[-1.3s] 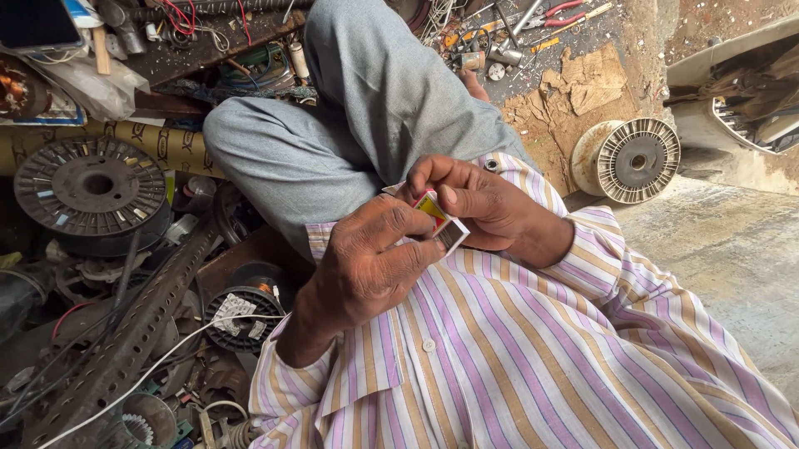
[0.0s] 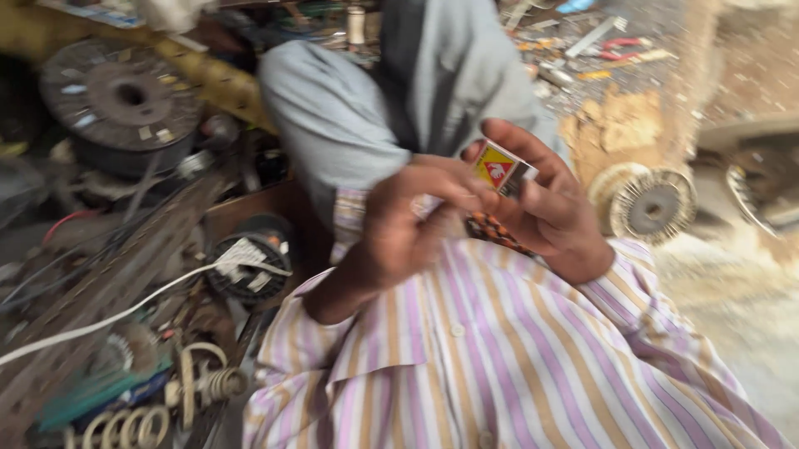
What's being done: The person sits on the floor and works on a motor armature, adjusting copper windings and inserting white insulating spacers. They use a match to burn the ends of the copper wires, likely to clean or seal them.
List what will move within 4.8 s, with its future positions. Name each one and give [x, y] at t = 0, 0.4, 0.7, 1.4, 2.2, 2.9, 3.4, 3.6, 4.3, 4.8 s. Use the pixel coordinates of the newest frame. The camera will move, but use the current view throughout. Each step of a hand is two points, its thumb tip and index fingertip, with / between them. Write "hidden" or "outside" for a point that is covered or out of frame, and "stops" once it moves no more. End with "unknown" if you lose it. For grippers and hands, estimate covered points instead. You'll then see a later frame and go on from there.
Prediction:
yellow and red matchbox: [502, 168] [518, 158] [521, 146] [613, 144] [522, 203] hidden hidden hidden [569, 202] [569, 194]
wooden matchstick: hidden hidden hidden [445, 138] [493, 197] [493, 219] [487, 196] [484, 188] [523, 209] [519, 204]
copper-wound motor armature with shaft: [492, 228] [492, 228] [492, 228] [492, 228] [524, 212] [528, 211] [538, 206] [549, 205] [546, 218] [547, 214]
left hand: [465, 203]/[457, 192] [458, 159]/[456, 142] [460, 156]/[459, 142] [432, 146]/[424, 131] [480, 193]/[483, 173] [481, 209]/[487, 195] [471, 189]/[470, 174] [470, 187]/[468, 163] [513, 199]/[520, 171] [504, 194]/[517, 165]
right hand: [530, 188]/[498, 135] [542, 178]/[532, 119] [543, 166]/[531, 122] [647, 153]/[618, 129] [526, 166]/[500, 178] [516, 178]/[506, 175] [563, 181]/[536, 169] [592, 179]/[562, 174] [595, 196]/[560, 189] [590, 182]/[559, 178]

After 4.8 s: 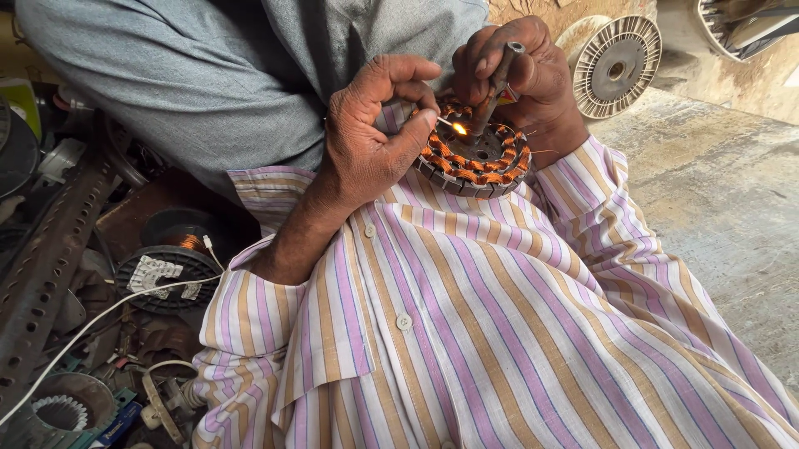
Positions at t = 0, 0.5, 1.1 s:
wooden matchstick: [447, 122] [455, 113] [442, 106]
left hand: [426, 113]/[432, 70] [436, 106]/[441, 63] [425, 93]/[423, 48]
right hand: [529, 74]/[490, 75] [530, 68]/[492, 69] [537, 52]/[497, 63]

